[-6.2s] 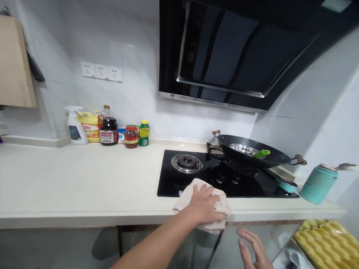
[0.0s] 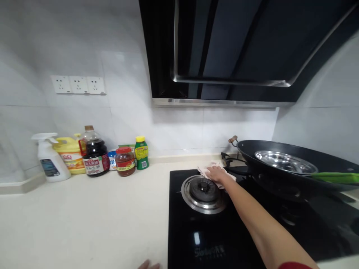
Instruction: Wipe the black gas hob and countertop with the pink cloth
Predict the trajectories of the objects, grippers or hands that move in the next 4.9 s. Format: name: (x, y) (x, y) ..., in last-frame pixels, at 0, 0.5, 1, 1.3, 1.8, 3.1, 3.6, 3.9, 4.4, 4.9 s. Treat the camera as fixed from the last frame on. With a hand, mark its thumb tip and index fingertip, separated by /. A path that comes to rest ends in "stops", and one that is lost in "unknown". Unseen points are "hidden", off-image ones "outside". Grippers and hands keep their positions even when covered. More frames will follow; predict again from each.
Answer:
pink cloth: (215, 174) (195, 182) (168, 192) (175, 235) (225, 262) (214, 262) (238, 201) (238, 221) (323, 268) outside

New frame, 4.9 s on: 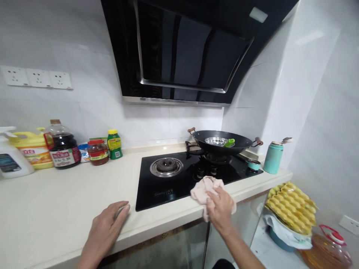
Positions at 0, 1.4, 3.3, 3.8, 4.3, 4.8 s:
pink cloth: (212, 196) (212, 200) outside (104, 210) (41, 248) (80, 192)
left hand: (127, 208)/(128, 205) (219, 208)/(222, 194) (43, 232)/(38, 220) (123, 198)/(122, 190) (72, 227)/(72, 211) (100, 180)/(93, 177)
right hand: (210, 199)/(207, 193) (232, 184)/(228, 185) (210, 190)/(210, 190) (210, 191)/(210, 190) (200, 193)/(200, 192) (186, 187)/(184, 182)

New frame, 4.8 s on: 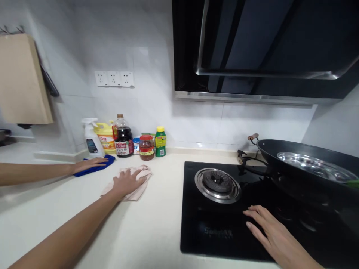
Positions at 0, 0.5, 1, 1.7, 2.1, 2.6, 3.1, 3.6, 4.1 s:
pink cloth: (130, 183) (172, 163) (183, 166) (155, 230) (147, 179) (185, 169) (184, 190) (185, 255) outside
left hand: (146, 177)/(141, 170) (181, 158)/(178, 157) (192, 165)/(191, 160) (163, 237)/(167, 205) (162, 174)/(157, 166) (194, 162)/(192, 160) (198, 187)/(198, 179) (205, 257)/(209, 235) outside
right hand: (251, 229)/(244, 214) (249, 223)/(242, 212) (248, 222)/(242, 212) (251, 226)/(244, 214) (250, 225)/(244, 214) (250, 223)/(244, 215) (251, 223)/(245, 216) (255, 227)/(248, 223) (333, 254)/(317, 247)

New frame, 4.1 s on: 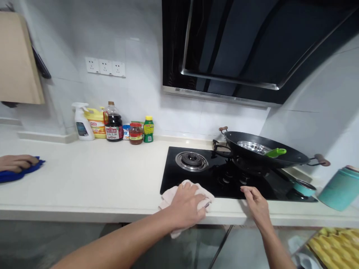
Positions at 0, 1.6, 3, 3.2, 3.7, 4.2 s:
pink cloth: (187, 204) (212, 203) hidden (138, 210) (204, 211) (211, 213)
left hand: (207, 209)/(210, 201) (237, 212)/(237, 204) unknown
right hand: (245, 190)/(241, 190) (243, 189)/(239, 190) (252, 201)/(246, 200) (244, 214)/(238, 212) (217, 230)/(219, 214) (194, 221)/(201, 199)

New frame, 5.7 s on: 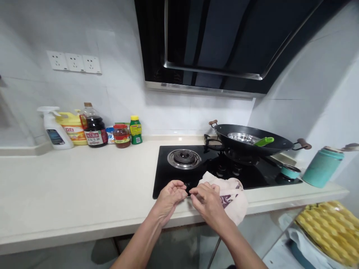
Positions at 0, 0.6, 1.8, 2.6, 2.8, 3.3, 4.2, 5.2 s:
pink cloth: (224, 196) (224, 196) (224, 196) (224, 196) (224, 196) (224, 196) (224, 196) (202, 195)
left hand: (188, 193)/(183, 186) (189, 200)/(189, 193) (181, 190)/(181, 185) (182, 193)/(179, 185) (185, 205)/(183, 195) (199, 230)/(197, 212) (210, 227)/(207, 217) (163, 193)/(166, 190)
right hand: (195, 194)/(191, 194) (192, 196)/(191, 204) (188, 196)/(186, 200) (195, 194)/(195, 198) (203, 205)/(208, 216) (237, 222)/(233, 208) (218, 236)/(210, 231) (184, 201)/(183, 191)

